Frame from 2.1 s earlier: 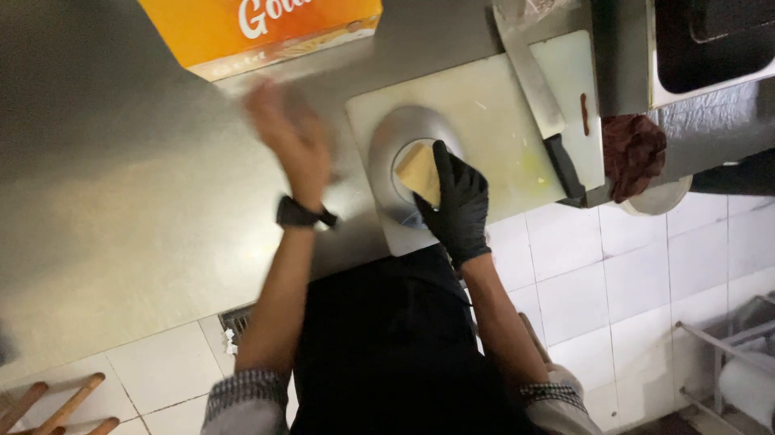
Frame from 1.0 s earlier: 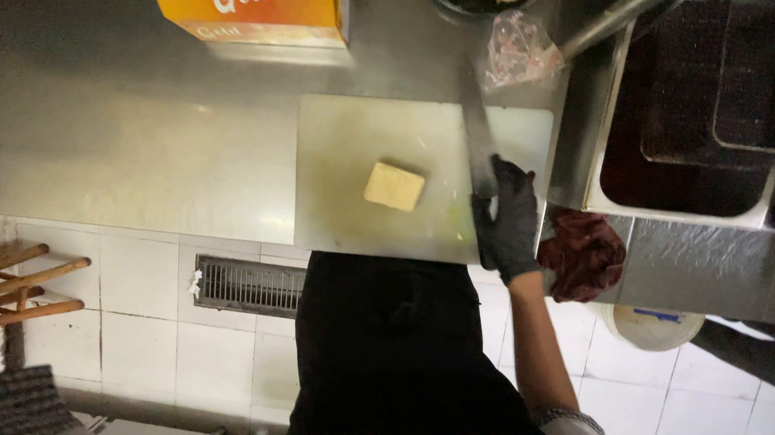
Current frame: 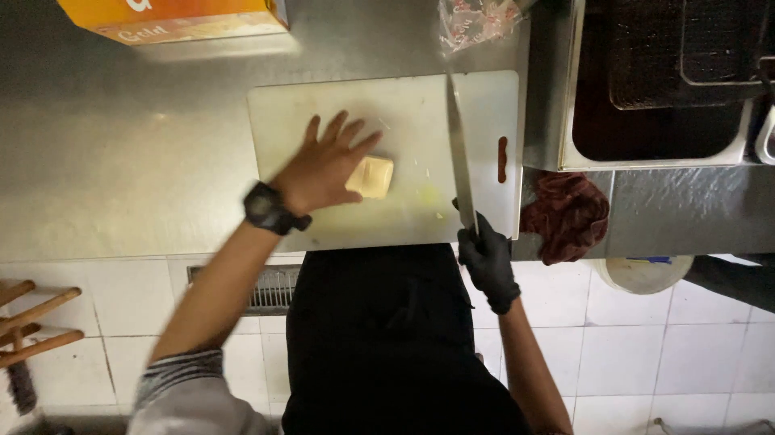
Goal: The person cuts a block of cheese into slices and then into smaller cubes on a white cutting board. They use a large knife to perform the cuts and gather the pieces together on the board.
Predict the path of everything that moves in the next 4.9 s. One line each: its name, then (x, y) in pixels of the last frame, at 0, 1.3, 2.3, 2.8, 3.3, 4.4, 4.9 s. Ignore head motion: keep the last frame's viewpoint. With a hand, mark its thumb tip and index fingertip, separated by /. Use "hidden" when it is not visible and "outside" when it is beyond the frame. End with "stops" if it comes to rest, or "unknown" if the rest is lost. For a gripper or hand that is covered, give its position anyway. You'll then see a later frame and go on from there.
large black-handled knife: (461, 175) (363, 177) (362, 186) (368, 183) (366, 166) (366, 170) (363, 191)
block of cheese: (369, 178) (347, 191) (342, 189) (341, 188) (341, 192) (335, 185) (330, 188)
left hand: (357, 203)/(382, 140) (362, 207)/(341, 168) (357, 201)/(339, 168) (357, 199)/(342, 168) (358, 202)/(342, 166) (350, 198)/(336, 165) (349, 201)/(330, 164)
right hand: (458, 238)/(460, 216) (387, 230)/(401, 226) (390, 253)/(403, 238) (389, 239)/(401, 233) (394, 217)/(405, 211) (389, 227)/(400, 221) (388, 255)/(399, 250)

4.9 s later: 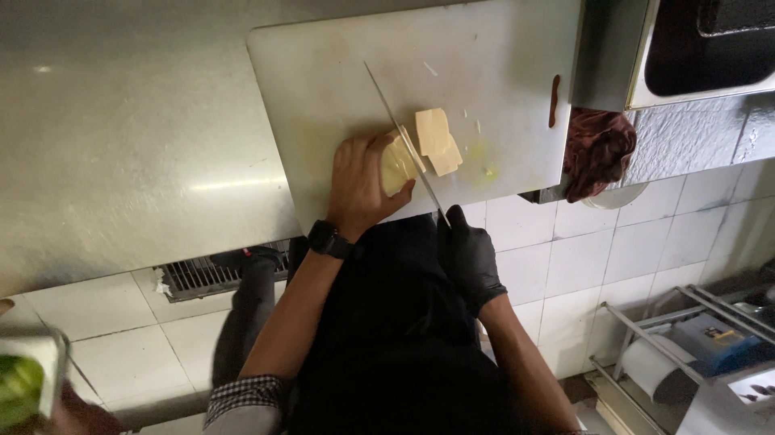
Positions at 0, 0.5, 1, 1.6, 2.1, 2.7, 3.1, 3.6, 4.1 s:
large black-handled knife: (415, 161) (409, 158) (417, 155) (416, 149) (402, 132) (442, 132) (406, 147) (399, 123) (454, 123)
right hand: (440, 226)/(449, 217) (437, 221)/(447, 216) (438, 211)/(445, 207) (442, 224)/(443, 213) (429, 195)/(436, 185) (447, 202)/(456, 187) (434, 207)/(445, 203) (417, 178)/(425, 167) (452, 174)/(455, 177)

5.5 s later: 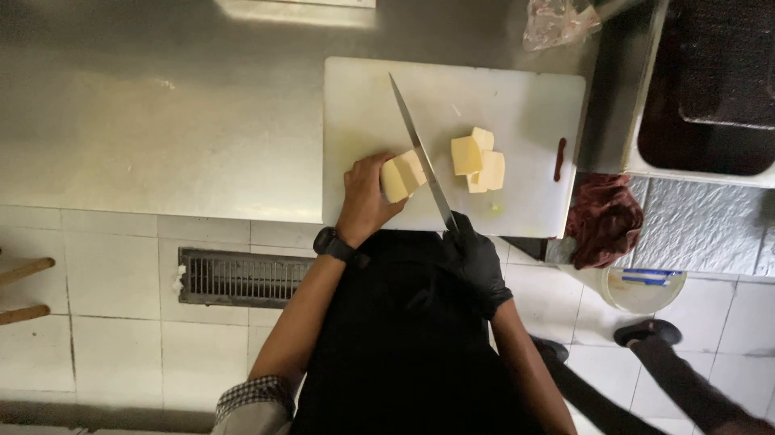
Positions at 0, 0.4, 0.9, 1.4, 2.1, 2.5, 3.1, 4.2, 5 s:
large black-handled knife: (427, 169) (407, 181) (403, 175) (412, 148) (391, 141) (386, 170) (386, 140) (386, 136) (451, 152)
block of cheese: (400, 176) (380, 177) (378, 175) (377, 173) (378, 171) (375, 174) (373, 170) (369, 172) (396, 168)
left hand: (405, 198)/(392, 152) (388, 197)/(369, 157) (386, 192)/(367, 155) (389, 191)/(366, 156) (390, 186)/(366, 151) (390, 189)/(368, 151) (387, 183)/(362, 149) (384, 191)/(362, 156) (398, 190)/(395, 139)
right hand: (443, 235)/(450, 214) (424, 244)/(428, 226) (423, 238)/(430, 232) (427, 208)/(436, 204) (409, 192)/(421, 181) (413, 230)/(424, 220) (407, 190)/(417, 183) (407, 172)/(410, 168) (458, 195)/(466, 190)

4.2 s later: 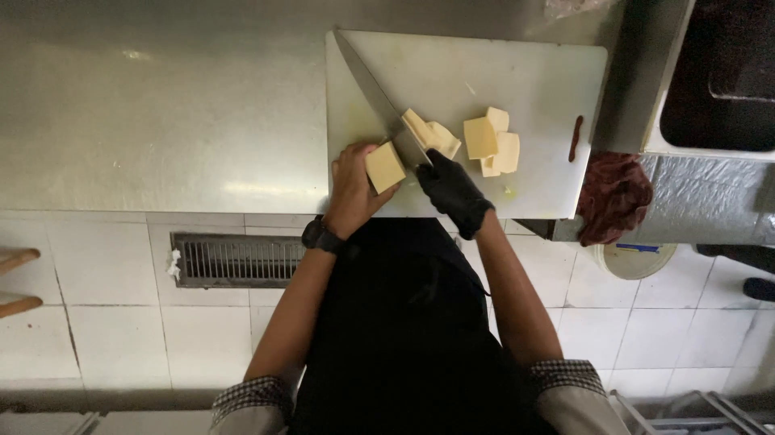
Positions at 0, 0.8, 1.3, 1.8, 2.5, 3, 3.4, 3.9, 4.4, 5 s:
large black-handled knife: (398, 126) (465, 139) (421, 151) (414, 131) (406, 132) (413, 143) (469, 134) (427, 158) (424, 122) (418, 160)
block of cheese: (384, 167) (413, 163) (408, 162) (404, 161) (406, 160) (396, 162) (414, 158) (413, 151) (413, 149) (409, 153)
left hand: (400, 187)/(376, 151) (415, 185)/(413, 133) (406, 181)/(397, 137) (407, 182)/(395, 138) (404, 178)/(396, 136) (401, 187)/(386, 142) (422, 179)/(408, 131) (416, 177)/(401, 134) (415, 177)/(400, 133) (412, 177)/(394, 137)
right hand: (423, 164)/(424, 159) (472, 185)/(480, 179) (440, 208)/(451, 203) (431, 167)/(437, 154) (425, 181)/(434, 170) (432, 187)/(437, 185) (474, 183)/(480, 180) (443, 204)/(455, 199) (439, 168)/(448, 164) (437, 205)/(451, 200)

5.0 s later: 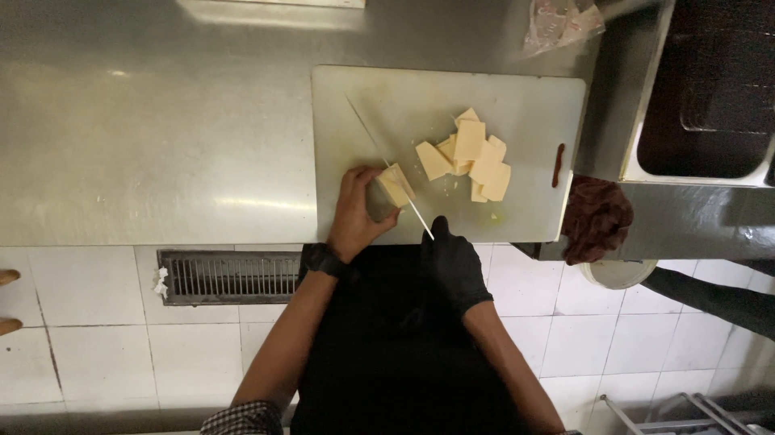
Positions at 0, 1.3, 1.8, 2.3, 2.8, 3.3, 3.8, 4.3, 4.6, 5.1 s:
large black-handled knife: (403, 190) (411, 182) (400, 152) (417, 166) (405, 160) (394, 156) (387, 151) (402, 160) (401, 156) (412, 152)
block of cheese: (394, 186) (401, 200) (395, 189) (403, 181) (398, 181) (394, 179) (390, 179) (375, 182) (380, 179) (383, 179)
left hand: (397, 209)/(378, 170) (405, 220)/(390, 187) (401, 208)/(385, 173) (399, 202)/(395, 153) (404, 201)/(394, 161) (395, 201)/(383, 162) (392, 201)/(380, 162) (382, 201)/(373, 159) (386, 198)/(381, 152) (388, 205)/(369, 157)
right hand: (423, 234)/(437, 227) (430, 238)/(441, 231) (421, 198)/(427, 188) (436, 218)/(445, 217) (425, 208)/(433, 208) (420, 208)/(428, 207) (408, 198)/(419, 186) (425, 212)/(434, 210) (420, 205)/(431, 199) (429, 207)/(439, 201)

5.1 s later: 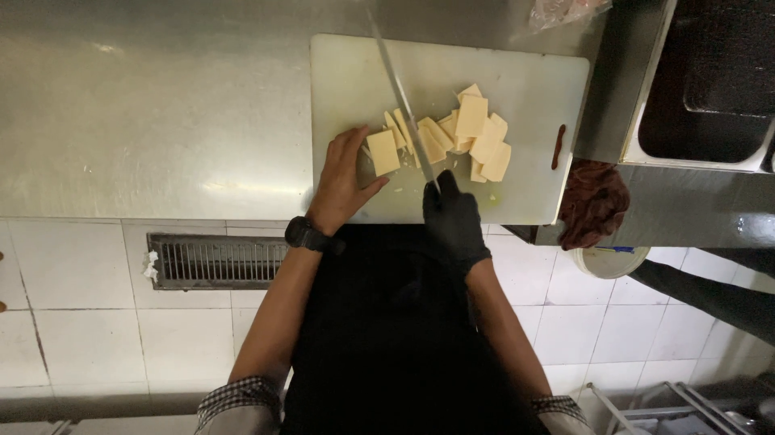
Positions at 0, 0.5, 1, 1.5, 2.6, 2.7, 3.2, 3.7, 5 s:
large black-handled knife: (412, 127) (386, 135) (390, 133) (382, 131) (358, 153) (355, 151) (358, 129) (392, 137) (371, 140)
block of cheese: (383, 152) (379, 148) (379, 155) (380, 152) (351, 160) (351, 160) (348, 159) (371, 152) (356, 166)
left hand: (387, 179)/(369, 128) (385, 168)/(372, 127) (385, 172)/(368, 128) (386, 171)/(371, 127) (361, 182)/(339, 140) (362, 181)/(341, 140) (362, 184)/(337, 137) (376, 171)/(359, 134) (354, 173)/(343, 159)
right hand: (428, 184)/(438, 179) (409, 191)/(417, 188) (412, 177)/(420, 175) (399, 172)/(406, 167) (388, 203)/(401, 202) (384, 202)/(398, 202) (378, 180)/(387, 179) (410, 189)/(421, 186) (389, 184)/(398, 180)

